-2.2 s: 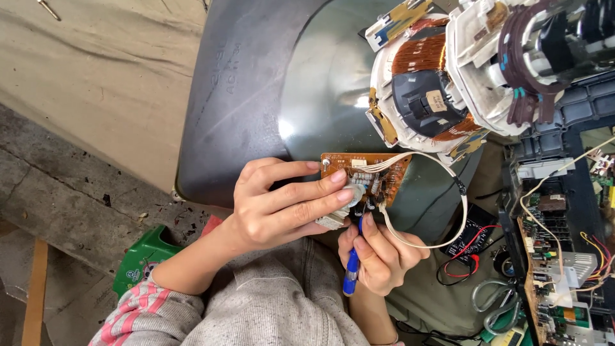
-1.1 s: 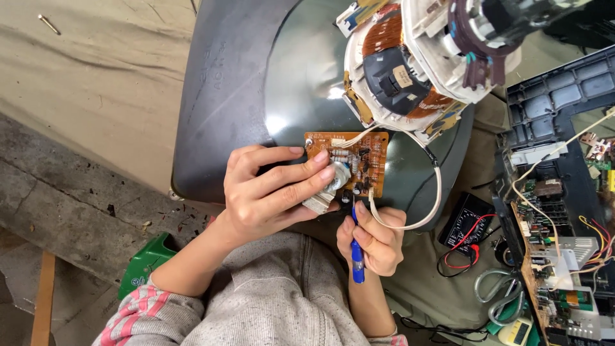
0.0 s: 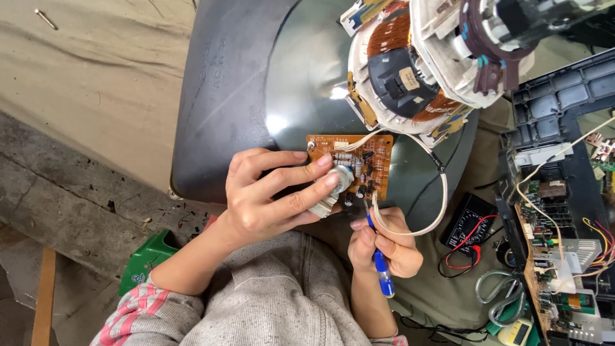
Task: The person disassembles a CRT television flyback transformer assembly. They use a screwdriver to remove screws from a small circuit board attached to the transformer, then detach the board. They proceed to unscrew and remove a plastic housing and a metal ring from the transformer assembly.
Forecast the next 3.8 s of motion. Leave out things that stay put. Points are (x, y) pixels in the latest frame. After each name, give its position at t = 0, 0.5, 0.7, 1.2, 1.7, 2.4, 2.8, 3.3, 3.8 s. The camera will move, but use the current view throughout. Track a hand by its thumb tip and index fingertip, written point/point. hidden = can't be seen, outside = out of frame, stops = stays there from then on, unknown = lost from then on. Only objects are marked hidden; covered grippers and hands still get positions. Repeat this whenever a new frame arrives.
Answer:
blue screwdriver: (379, 256) (371, 248) (365, 246) (366, 248) (366, 248) (349, 245) (366, 253) (361, 246) (359, 246)
left hand: (328, 207)/(335, 179) (317, 211)/(337, 174) (320, 206)/(337, 176) (321, 211)/(338, 177) (319, 211)/(337, 177) (325, 206)/(337, 180) (318, 213)/(335, 180) stops
right hand: (369, 227)/(376, 239) (361, 226)/(369, 233) (356, 223)/(364, 230) (354, 220)/(363, 230) (355, 221)/(365, 231) (345, 212)/(350, 226) (358, 232)/(374, 243) (353, 220)/(363, 232) (352, 222)/(363, 233)

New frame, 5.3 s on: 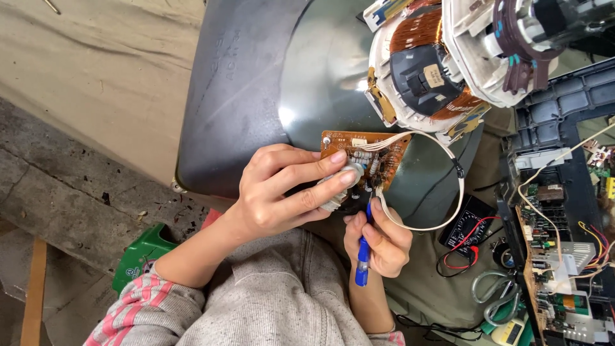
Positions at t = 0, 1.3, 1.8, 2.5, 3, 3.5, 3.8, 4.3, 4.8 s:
small brown circuit board with white ribbon cable: (361, 161) (364, 157) (365, 155) (367, 157) (367, 156) (367, 159) (367, 158) (365, 162) (361, 179)
blue screwdriver: (365, 245) (372, 244) (364, 237) (365, 240) (361, 236) (368, 240) (367, 240) (366, 244) (378, 275)
left hand: (331, 207)/(349, 175) (338, 199)/(351, 170) (338, 195)/(351, 169) (338, 202)/(352, 169) (336, 201)/(353, 170) (338, 205)/(352, 170) (340, 203)/(352, 168) (336, 206)/(346, 166) (330, 204)/(333, 175)
right hand: (360, 220)/(369, 230) (363, 218)/(374, 230) (361, 212)/(368, 225) (361, 217)/(368, 231) (358, 213)/(365, 225) (362, 219)/(372, 233) (357, 218)/(369, 230) (358, 218)/(370, 233) (372, 244)/(379, 257)

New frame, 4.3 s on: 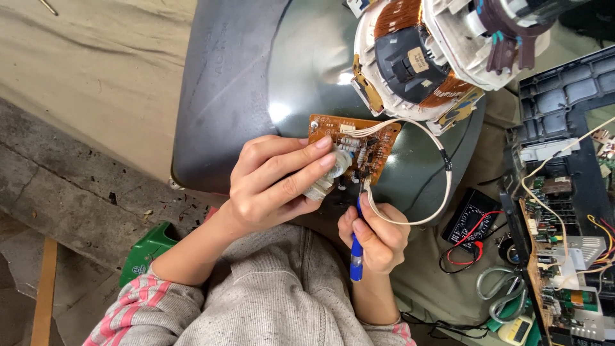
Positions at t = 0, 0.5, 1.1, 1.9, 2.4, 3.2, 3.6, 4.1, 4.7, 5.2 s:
small brown circuit board with white ribbon cable: (350, 153) (344, 170) (339, 173) (333, 158) (340, 153) (344, 142) (344, 142) (348, 139) (349, 138) (343, 141)
blue screwdriver: (357, 238) (371, 270) (379, 262) (373, 244) (381, 240) (375, 235) (369, 238) (369, 237) (365, 230) (370, 238)
left hand: (321, 199)/(330, 157) (313, 196)/(313, 167) (303, 152)/(335, 158) (311, 164)/(325, 136) (293, 136)/(319, 122) (303, 131)/(326, 120) (304, 132)/(324, 115) (306, 128)/(326, 111) (307, 128)/(325, 113) (301, 129)/(321, 115)
right hand: (350, 212)/(361, 227) (364, 238)/(371, 252) (368, 226)/(380, 242) (362, 198)/(370, 219) (367, 206)/(380, 224) (360, 203)/(374, 220) (362, 223)/(369, 209) (364, 221)/(374, 207) (348, 200)/(366, 217) (361, 221)/(367, 208)

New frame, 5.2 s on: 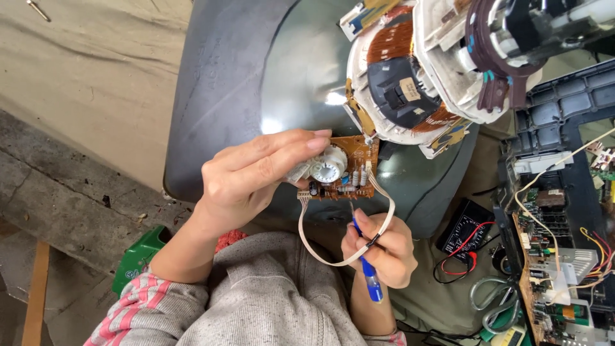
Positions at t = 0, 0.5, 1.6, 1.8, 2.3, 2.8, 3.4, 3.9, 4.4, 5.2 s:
small brown circuit board with white ribbon cable: (339, 168) (332, 167) (302, 160) (304, 161) (314, 162) (328, 158) (324, 168) (323, 164) (324, 167) (297, 160)
blue screwdriver: (365, 257) (353, 250) (341, 248) (337, 246) (339, 247) (348, 247) (343, 251) (344, 247) (344, 254) (330, 244)
left hand: (296, 154)/(317, 143) (290, 158)/(314, 142) (270, 162)/(295, 145) (271, 160)/(297, 144) (281, 159)/(308, 145) (291, 156)/(313, 145) (287, 156)/(310, 152) (286, 160)/(310, 150) (286, 158)/(310, 152) (264, 164)/(297, 149)
right hand: (356, 239)/(363, 226) (340, 222)/(353, 239) (335, 228)/(343, 241) (334, 225)/(339, 240) (330, 223)/(339, 239) (338, 219)/(348, 238) (333, 222)/(343, 241) (332, 220)/(345, 236) (334, 229)/(345, 246) (325, 220)/(331, 232)

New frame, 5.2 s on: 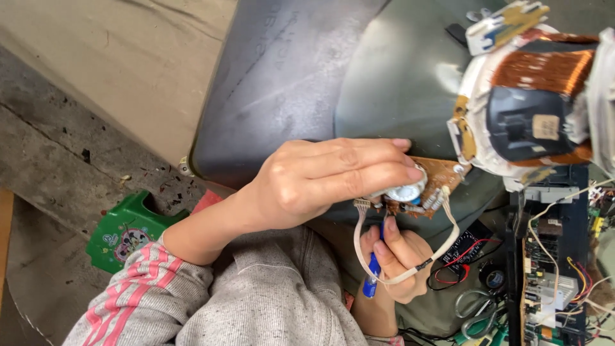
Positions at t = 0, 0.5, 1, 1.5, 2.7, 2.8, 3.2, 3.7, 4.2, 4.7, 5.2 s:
small brown circuit board with white ribbon cable: (413, 185) (392, 181) (404, 184) (412, 180) (435, 191) (436, 190) (435, 185) (424, 185) (414, 181) (412, 186) (419, 191)
blue screwdriver: (377, 258) (371, 258) (373, 258) (377, 259) (376, 261) (376, 261) (373, 257) (369, 258) (365, 253) (364, 255) (363, 260)
left hand: (372, 182)/(410, 171) (361, 179)/(395, 168) (361, 181)/(402, 171) (371, 180)/(407, 170) (390, 179)/(414, 172) (389, 179)/(416, 172) (390, 180)/(416, 172) (385, 178)/(414, 172) (371, 183)/(405, 171) (370, 186)/(404, 174) (377, 186)/(409, 176)
right hand: (372, 230)/(381, 246) (372, 231)/(376, 248) (371, 233)/(375, 251) (371, 236)/(381, 250) (367, 233)/(378, 251) (368, 232)/(379, 249) (368, 228)/(377, 245) (363, 226)/(371, 248) (366, 226)/(370, 243) stops

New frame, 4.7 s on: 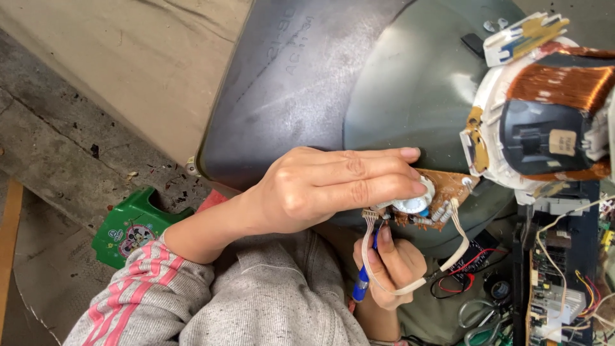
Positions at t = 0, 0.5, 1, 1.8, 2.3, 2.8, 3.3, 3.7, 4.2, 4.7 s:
small brown circuit board with white ribbon cable: (421, 197) (428, 203) (432, 204) (449, 236) (450, 243) (452, 236) (465, 257) (474, 268) (475, 261) (469, 260)
blue screwdriver: (368, 262) (366, 267) (375, 267) outside (472, 333) outside (495, 324) (505, 329) (506, 330) (504, 325)
left hand: (378, 196)/(413, 184) (385, 196)/(418, 187) (391, 193)/(418, 186) (404, 255)/(417, 223) (396, 278)/(401, 233) (404, 264)/(410, 235) (425, 283)/(420, 268) (436, 303)/(429, 282) (439, 277)/(420, 269) (434, 285)/(419, 266)
right hand: (370, 237)/(374, 252) (367, 237)/(373, 249) (374, 237)/(380, 254) outside (503, 312)/(462, 300) (496, 324)/(491, 283) (465, 257)/(495, 265) (470, 272)/(504, 277) (480, 270)/(516, 280) (502, 272)/(517, 269)

